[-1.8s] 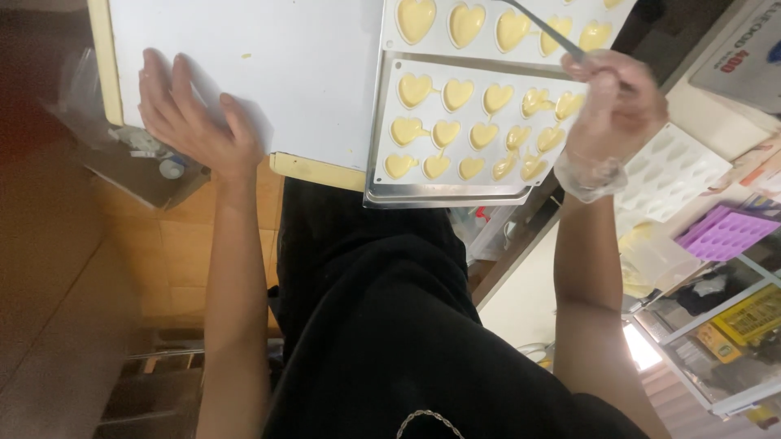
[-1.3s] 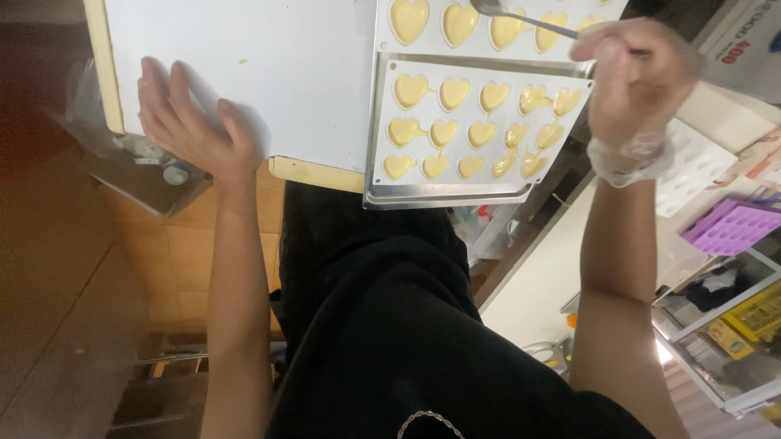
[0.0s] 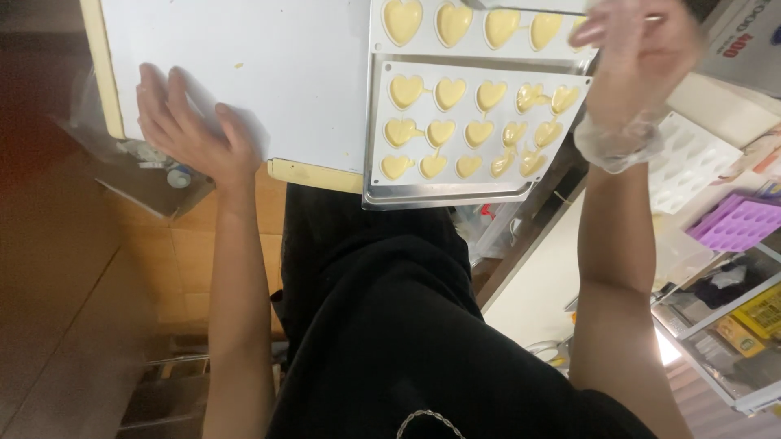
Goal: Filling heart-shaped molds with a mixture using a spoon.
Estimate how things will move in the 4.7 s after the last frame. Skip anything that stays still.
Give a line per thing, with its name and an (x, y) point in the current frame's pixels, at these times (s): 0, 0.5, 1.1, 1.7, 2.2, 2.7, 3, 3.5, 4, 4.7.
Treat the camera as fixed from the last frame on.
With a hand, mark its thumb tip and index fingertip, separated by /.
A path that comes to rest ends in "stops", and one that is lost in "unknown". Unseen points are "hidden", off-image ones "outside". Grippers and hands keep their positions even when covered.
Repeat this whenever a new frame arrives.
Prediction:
metal spoon: (555, 11) (563, 14) (516, 54) (525, 55) (559, 58) (503, 85) (570, 66) hidden hidden hidden
right hand: outside/(603, 7) (627, 4)/(599, 24) (571, 78)/(557, 76) (574, 85)/(559, 76) (629, 84)/(610, 78) (543, 113)/(535, 105) (645, 107)/(626, 97) (685, 21)/(657, 39) (667, 42)/(655, 39) (686, 39)/(669, 25)

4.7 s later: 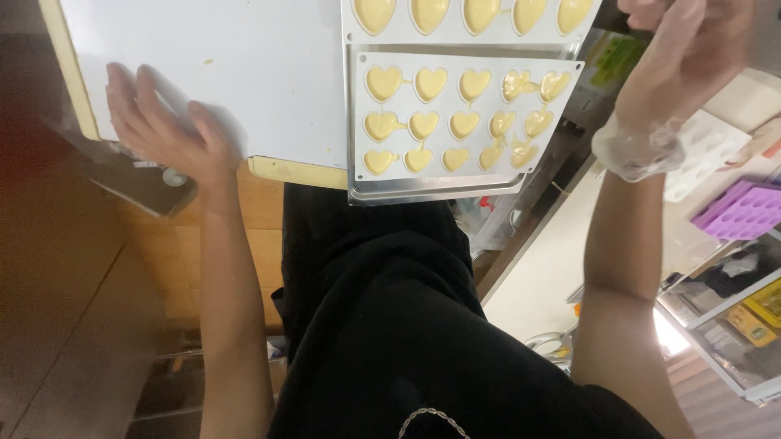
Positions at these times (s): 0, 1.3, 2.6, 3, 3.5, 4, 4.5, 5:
right hand: (682, 8)/outside outside (641, 51)/(632, 56) (644, 47)/(637, 51) (638, 41)/(636, 42) outside outside outside

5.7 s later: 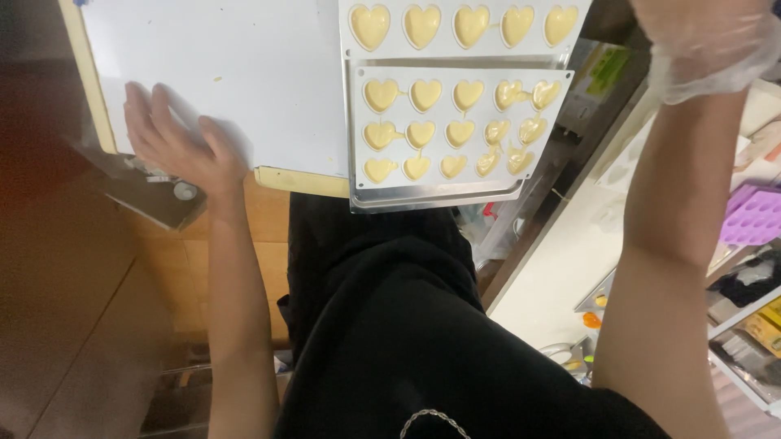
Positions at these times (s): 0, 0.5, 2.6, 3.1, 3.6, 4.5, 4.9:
right hand: outside/(631, 4) (664, 79)/(667, 87) unknown

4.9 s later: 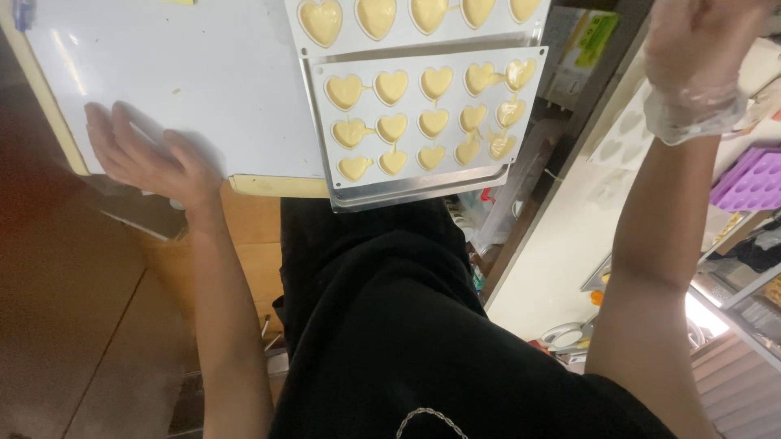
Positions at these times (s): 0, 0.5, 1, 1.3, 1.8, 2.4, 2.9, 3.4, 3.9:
metal spoon: hidden hidden hidden (656, 12) hidden hidden hidden (548, 29) (545, 45)
right hand: outside/(680, 27) outside (713, 15)/(675, 25) (700, 34)/(673, 28) (687, 4)/(657, 3) outside/(647, 35) (661, 15)/(623, 28) (587, 45)/(562, 48) (569, 74)/(555, 75)

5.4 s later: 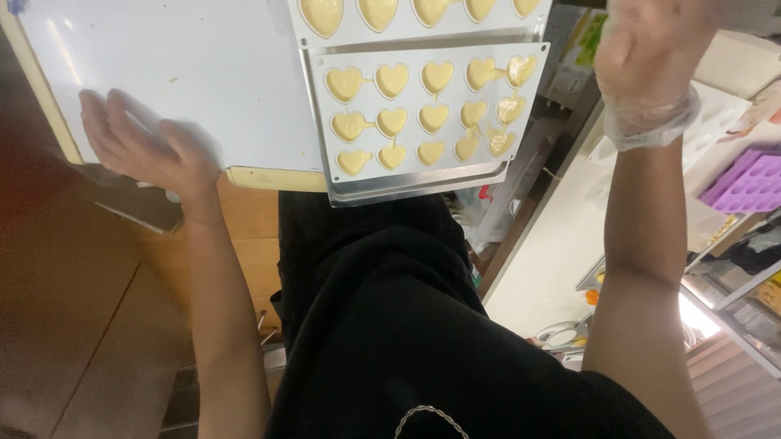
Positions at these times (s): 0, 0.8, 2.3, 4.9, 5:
left hand: (154, 115)/(116, 89) (156, 115)/(117, 87) (155, 113)/(116, 86) (155, 110)/(111, 84) (171, 125)/(136, 107)
right hand: outside/(637, 10) outside outside/(691, 1) outside outside/(755, 13)

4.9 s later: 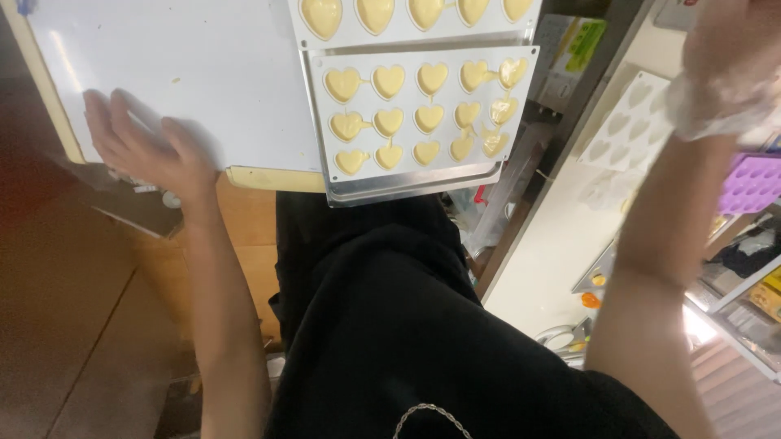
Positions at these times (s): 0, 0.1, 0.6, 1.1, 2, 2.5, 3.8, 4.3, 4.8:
metal spoon: hidden hidden (604, 84) (551, 103) (570, 114) (557, 116) (558, 108) (536, 115) (532, 117)
left hand: (160, 117)/(119, 93) (176, 130)/(142, 114) (212, 132)/(214, 120) (174, 129)/(162, 112) stops
right hand: outside outside/(733, 10) (649, 110)/(642, 97) (571, 123)/(564, 116) (599, 129)/(593, 121) (589, 131)/(577, 127) (574, 119)/(573, 127) (572, 134)/(555, 129) (552, 140)/(546, 135)

